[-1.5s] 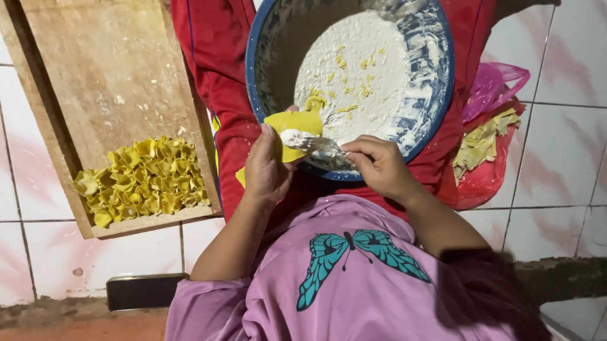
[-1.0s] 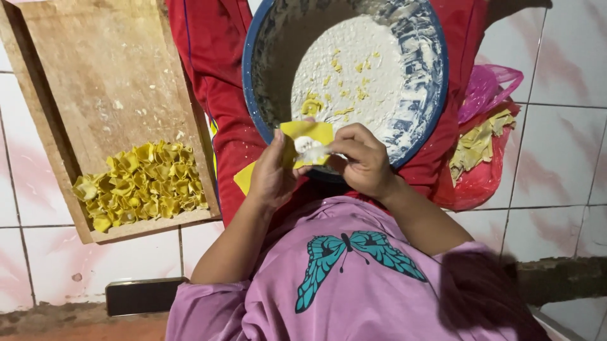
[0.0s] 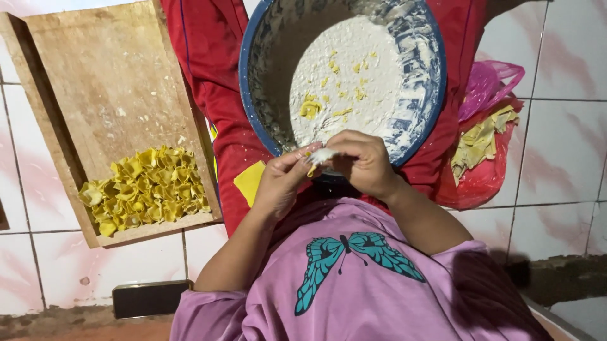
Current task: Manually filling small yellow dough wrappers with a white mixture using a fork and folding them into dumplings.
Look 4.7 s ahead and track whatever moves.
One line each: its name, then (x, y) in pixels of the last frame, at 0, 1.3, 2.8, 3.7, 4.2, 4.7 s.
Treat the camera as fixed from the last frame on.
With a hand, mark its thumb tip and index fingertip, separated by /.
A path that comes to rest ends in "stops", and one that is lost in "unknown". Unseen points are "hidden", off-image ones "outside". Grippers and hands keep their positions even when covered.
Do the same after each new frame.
metal fork: (332, 154) (321, 137) (360, 146) (366, 154) (322, 145) (333, 153)
yellow dough wrapper: (312, 165) (319, 150) hidden hidden hidden hidden
yellow dough wrapper: (250, 181) (250, 181) (250, 181) (231, 170) (294, 140) (285, 137)
left hand: (311, 158)/(315, 145) (316, 157)/(314, 137) (253, 188)/(249, 189) (205, 170)/(216, 171) (274, 133)/(290, 121) (267, 129)/(280, 127)
right hand: (318, 159)/(319, 157) (326, 152)/(323, 145) (368, 148)/(362, 145) (370, 152)/(368, 154) (329, 156)/(322, 146) (326, 159)/(328, 142)

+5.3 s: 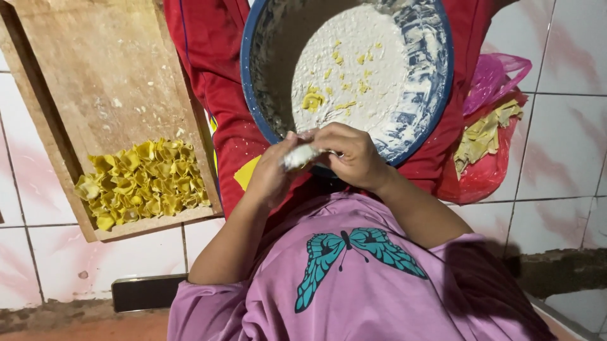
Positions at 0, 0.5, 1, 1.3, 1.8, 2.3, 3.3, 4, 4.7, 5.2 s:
metal fork: (315, 153) (320, 152) (335, 128) (329, 126) (300, 137) (339, 126) (347, 132) (363, 136) (353, 139) (305, 135)
yellow dough wrapper: (300, 165) (309, 158) (312, 148) (313, 143) (304, 147) (89, 159) hidden hidden hidden hidden
yellow dough wrapper: (247, 173) (247, 173) (247, 173) (247, 173) (247, 173) (247, 173) (247, 173) (258, 172) (262, 153) (252, 151)
left hand: (293, 131)/(312, 142) (309, 157)/(310, 139) (306, 148)/(307, 137) (312, 148)/(306, 133) (309, 154)/(308, 139) (97, 158)/(94, 157) (133, 155)/(119, 147) (270, 193)/(268, 191) (247, 149)/(244, 146) (239, 158)/(234, 156)
right hand: (315, 147)/(307, 148) (315, 148)/(314, 151) (326, 143)/(327, 146) (314, 143)/(319, 142) (315, 143)/(305, 142) (334, 137)/(333, 135) (360, 140)/(353, 136) (373, 138)/(373, 145) (364, 142)/(359, 140) (305, 148)/(310, 135)

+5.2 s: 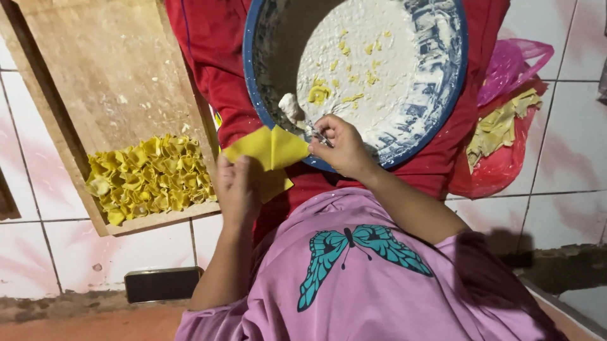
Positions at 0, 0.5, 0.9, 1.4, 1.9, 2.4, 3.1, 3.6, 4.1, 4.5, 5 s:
metal fork: (311, 131) (308, 137) (315, 142) (329, 138) (350, 120) (363, 118) (359, 90) (347, 103) (350, 113) (338, 118) (333, 122)
yellow dough wrapper: (256, 149) (248, 134) (275, 135) (303, 126) (327, 130) (334, 121) (335, 118) (336, 114) (207, 140) (51, 175) (73, 166)
yellow dough wrapper: (290, 148) (275, 141) stops
left hand: (244, 156)/(239, 153) (239, 138)/(241, 132) (249, 133)/(263, 124) (283, 116)/(295, 124) (316, 114)/(326, 129) (330, 118)/(332, 114) (328, 121)/(326, 111) (335, 126)/(335, 109) (211, 145)/(210, 137) (56, 182)/(53, 183) (85, 171)/(73, 166)
right hand: (311, 143)/(316, 130) (318, 143)/(313, 138) (326, 147)/(322, 143) (326, 137)/(325, 129) (327, 130)/(330, 108) (334, 122)/(338, 116) (348, 102)/(347, 110) (341, 116)/(340, 114) (338, 123)/(337, 123) (330, 128)/(343, 140) (325, 132)/(331, 141)

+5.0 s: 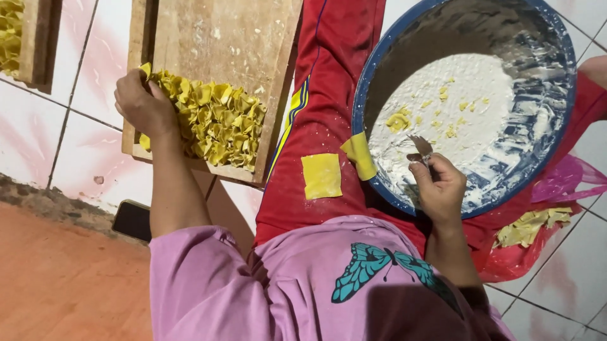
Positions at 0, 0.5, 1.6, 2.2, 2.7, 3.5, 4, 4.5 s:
metal fork: (426, 157) (429, 157) (418, 176) (409, 183) (412, 166) (415, 177) (418, 177) (412, 187)
yellow dough wrapper: (359, 155) (359, 155) (372, 155) (341, 142) (384, 154) (408, 162) (391, 177) (399, 174)
left hand: (149, 84)/(143, 74) (148, 84)/(137, 75) (375, 173)/(375, 172) (326, 134)/(328, 142) (371, 139)/(383, 136) (396, 153)/(398, 169) (391, 150)/(402, 162) (396, 181)/(401, 167)
right hand: (413, 163)/(414, 173) (418, 163)/(417, 165) (427, 183)/(422, 188) (421, 187)/(412, 188) (420, 183)/(418, 175) (417, 174)/(420, 170) (413, 175)/(414, 175) (408, 179)/(409, 180)

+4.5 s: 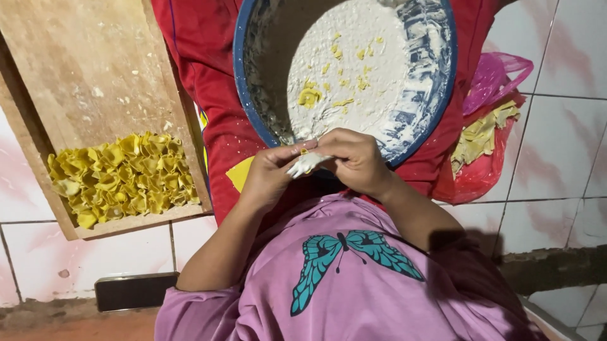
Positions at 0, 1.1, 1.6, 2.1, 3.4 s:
metal fork: (318, 159) (316, 138) (339, 125) (342, 127) (332, 139)
yellow dough wrapper: (304, 152) (311, 146) (199, 131) (165, 118) (166, 119)
yellow dough wrapper: (240, 174) (240, 174) (240, 174) (240, 174) (226, 168)
left hand: (309, 157)/(310, 142) (307, 158)/(306, 139) (194, 137)/(194, 139) (174, 123)/(162, 123) (200, 169)/(208, 165)
right hand: (312, 153)/(311, 154) (314, 142)/(314, 142) (332, 137)/(332, 137) (343, 139)/(343, 135) (345, 141)/(337, 136)

